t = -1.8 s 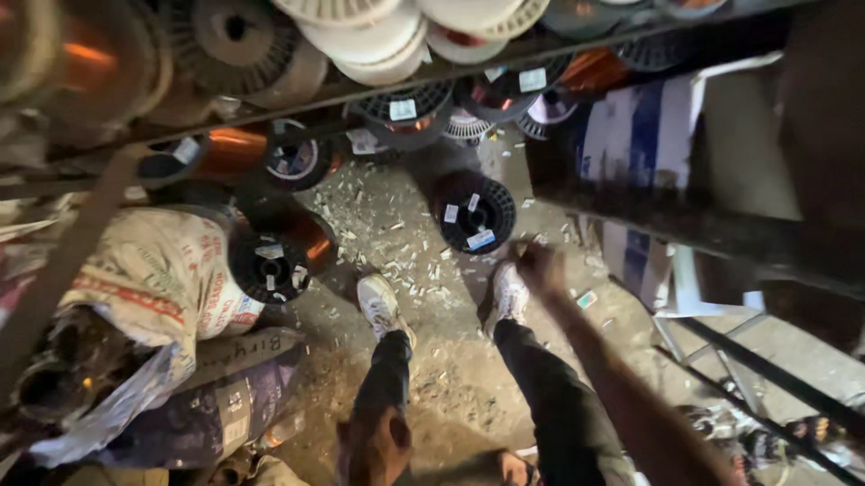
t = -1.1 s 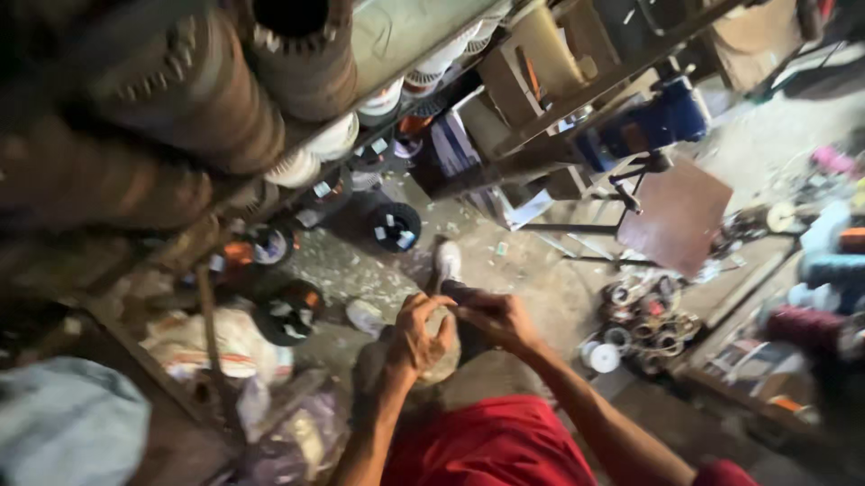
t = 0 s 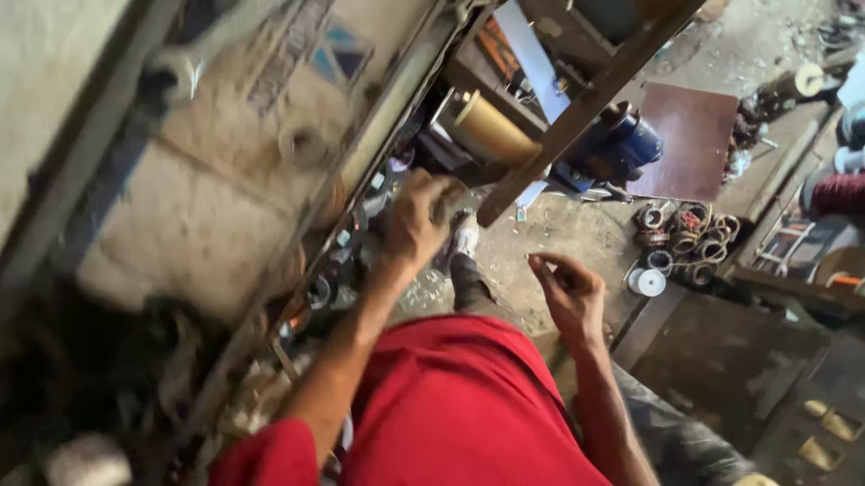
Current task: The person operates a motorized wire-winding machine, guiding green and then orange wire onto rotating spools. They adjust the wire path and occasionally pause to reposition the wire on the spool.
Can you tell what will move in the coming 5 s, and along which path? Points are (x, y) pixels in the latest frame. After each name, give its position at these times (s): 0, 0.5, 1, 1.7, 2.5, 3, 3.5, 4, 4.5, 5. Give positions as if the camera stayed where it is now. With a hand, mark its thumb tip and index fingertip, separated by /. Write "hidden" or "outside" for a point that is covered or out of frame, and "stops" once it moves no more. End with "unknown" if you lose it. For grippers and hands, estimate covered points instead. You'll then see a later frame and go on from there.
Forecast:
wooden winding arm with two cream bobbins: (595, 97) (590, 114) (614, 89) (591, 95) (638, 74) (616, 96) (589, 106) (592, 104) (599, 82) (576, 127)
black metal crank handle: (673, 180) (673, 180) (673, 180) (673, 180) (673, 180) (602, 192) (607, 205) (651, 176) (602, 191) (657, 156)
left hand: (457, 191)/(455, 187) (462, 216)/(465, 202) (476, 235)/(478, 239) (462, 255)/(466, 253) (481, 165)/(485, 158) (426, 244)/(425, 255) (417, 243)/(408, 264) (424, 234)/(412, 257) (423, 237)/(418, 259) (419, 234)/(409, 259)
right hand: (535, 263)/(535, 260) (488, 237)/(492, 221) (485, 258)/(479, 244) (478, 278)/(472, 267) (704, 136)/(708, 118) (568, 198)/(614, 185) (592, 218)/(605, 219) (711, 113)/(688, 142) (623, 186)/(618, 187) (723, 112)/(704, 120)

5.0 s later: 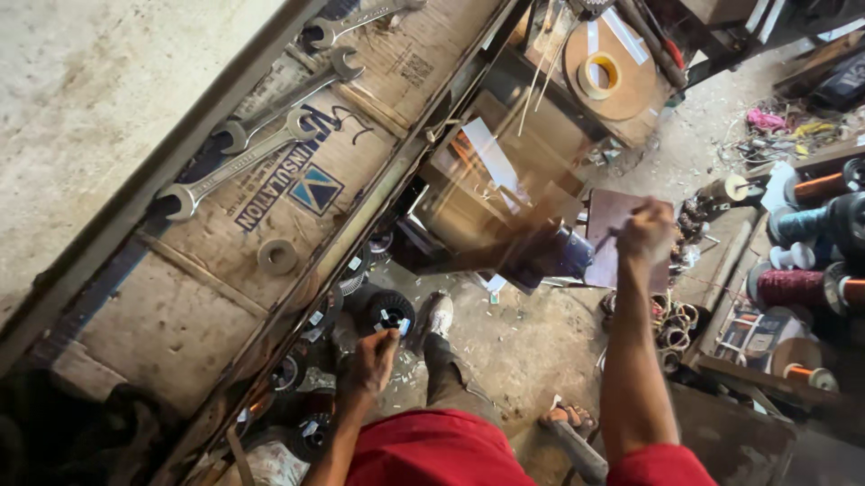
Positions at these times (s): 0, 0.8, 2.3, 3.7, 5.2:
wooden winding arm with two cream bobbins: (534, 216) (534, 220) (552, 191) (543, 205) (533, 198)
black metal crank handle: (608, 238) (608, 250) (605, 238) (598, 235) (571, 272)
coil of copper wire: hidden (521, 198) (531, 180) (530, 185) (521, 184)
left hand: (395, 329)/(389, 352) (397, 320)/(387, 342) (402, 320)/(389, 343) (399, 323)/(388, 347) (403, 310)/(394, 331)
right hand: (651, 204)/(638, 210) (641, 217)/(636, 213) (618, 215)/(610, 219) (610, 221)/(609, 225) (579, 263)/(576, 260)

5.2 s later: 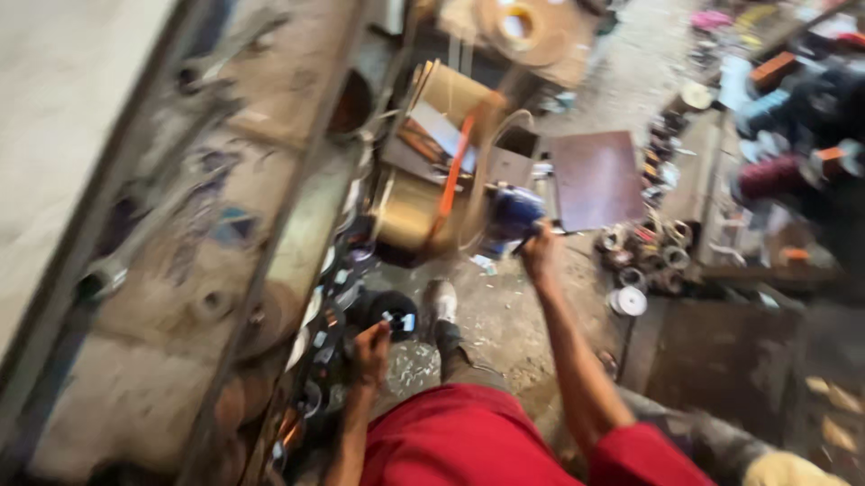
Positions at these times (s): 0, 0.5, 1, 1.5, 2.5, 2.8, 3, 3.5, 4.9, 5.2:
wooden winding arm with two cream bobbins: (476, 175) (457, 189) (484, 169) (478, 180) (494, 193) (487, 167) (476, 194) (484, 185) (470, 172) (470, 172)
black metal crank handle: (530, 235) (552, 232) (564, 229) (531, 237) (550, 212) (547, 217) (548, 216) hidden hidden hidden
coil of copper wire: (456, 167) (440, 173) (460, 160) (468, 170) (477, 173) (463, 163) (453, 180) (461, 195) (445, 164) (445, 164)
left hand: (382, 323)/(382, 344) (380, 326)/(377, 352) (390, 320)/(387, 344) (389, 320)/(388, 345) (395, 308)/(391, 332) (401, 277)/(395, 303) (412, 263)/(398, 289) (423, 273)/(419, 270) (337, 80)/(331, 75) (330, 81)/(324, 75)
right hand: (534, 224)/(531, 222) (583, 158)/(576, 163) (608, 200)/(593, 204) (528, 220)/(523, 222) (552, 173)/(551, 181) (526, 211)/(534, 202) (530, 210)/(535, 201) (494, 117)/(519, 67) (529, 97)/(531, 92) (546, 43)/(546, 48)

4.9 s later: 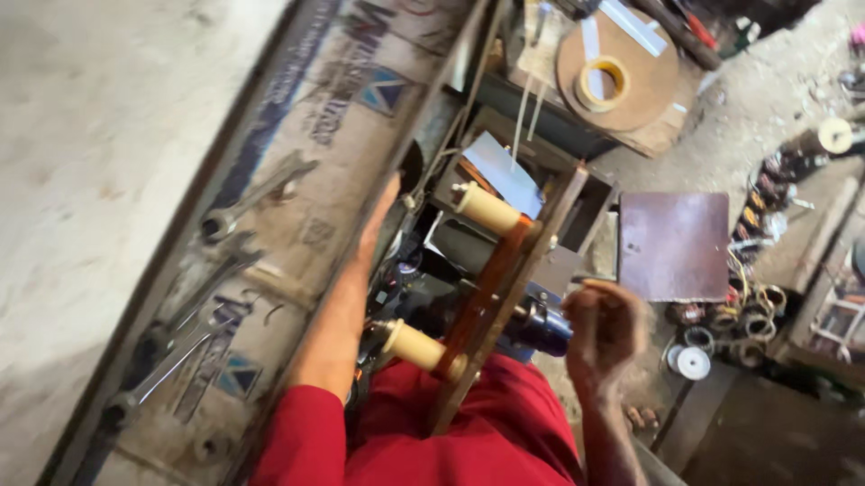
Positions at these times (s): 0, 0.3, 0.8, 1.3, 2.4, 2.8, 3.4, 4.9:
wooden winding arm with two cream bobbins: (514, 290) (514, 290) (514, 290) (514, 290) (514, 290) (514, 290) (514, 290) (480, 289)
coil of copper wire: (487, 294) (487, 294) (487, 294) (487, 294) (492, 291) (498, 295) (499, 294) (470, 288)
left hand: (396, 168)/(392, 158) (391, 159)/(386, 149) (387, 179)/(381, 168) (396, 173)/(392, 160) (522, 282)/(515, 250) (515, 282)/(511, 264) (525, 279)/(520, 259) (500, 308)/(504, 290)
right hand: (588, 294)/(592, 285) (633, 189)/(632, 190) (428, 145)/(424, 133) (432, 151)/(429, 145) (623, 276)/(629, 271) (559, 279)/(562, 273) (534, 280)/(540, 265) (558, 295)/(569, 278)

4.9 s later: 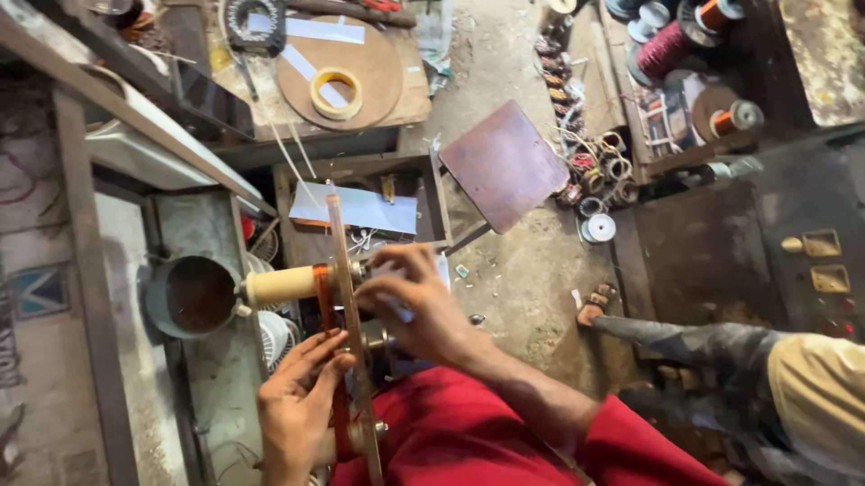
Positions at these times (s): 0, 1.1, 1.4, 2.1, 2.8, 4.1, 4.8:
wooden winding arm with two cream bobbins: (354, 331) (364, 336) (391, 327) (382, 248) (390, 252) (368, 235) (389, 248)
black metal crank handle: (473, 320) (473, 320) (473, 320) (455, 324) (446, 271) (444, 319) (444, 315)
coil of copper wire: (331, 344) (349, 343) (361, 370) (356, 296) (354, 275) (348, 265) (354, 269)
left hand: (342, 355)/(336, 336) (346, 455)/(344, 432) (355, 483)/(345, 455) outside outside (366, 479)/(382, 485) (361, 482)/outside
right hand: (373, 309)/(364, 291) (311, 272)/(289, 255) (449, 280)/(432, 258) (458, 363)/(468, 320) (425, 204)/(444, 233) (448, 305)/(448, 298) (441, 292)/(440, 286)

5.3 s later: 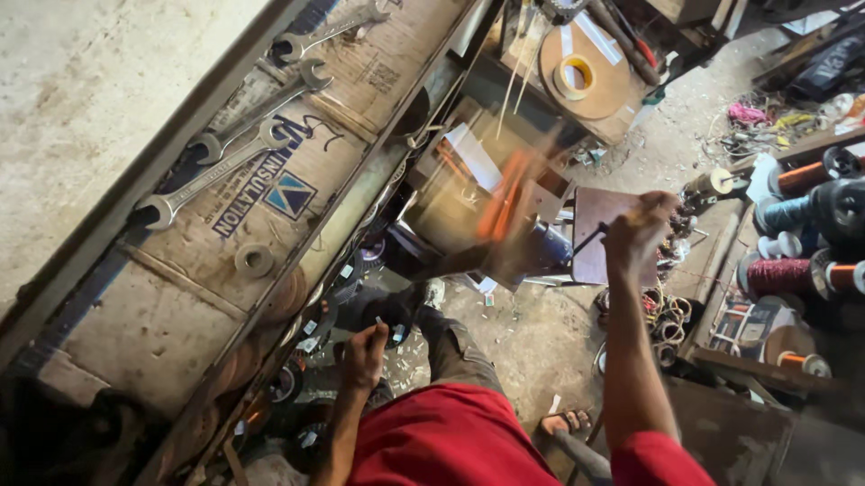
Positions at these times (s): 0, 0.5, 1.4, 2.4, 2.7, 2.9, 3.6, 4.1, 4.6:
wooden winding arm with two cream bobbins: (516, 216) (510, 210) (510, 211) (498, 210) (504, 203) (512, 204) (508, 206) (504, 214) (499, 216)
black metal crank handle: (589, 240) (559, 281) (590, 265) (568, 255) (555, 288) (589, 256) (591, 266) (547, 284) (573, 256)
coil of copper wire: (503, 196) (501, 197) (501, 207) (493, 202) (485, 200) stops
left hand: (384, 324)/(378, 347) (389, 319)/(379, 343) (389, 318)/(383, 341) (383, 310)/(370, 334) stops
right hand: (641, 213)/(639, 203) (600, 274)/(599, 274) (653, 238)/(659, 233) (589, 222)/(596, 219) (578, 281)/(586, 274) (645, 227)/(651, 222) (636, 243)/(645, 238) (558, 273)/(563, 268) (612, 203)/(617, 203)

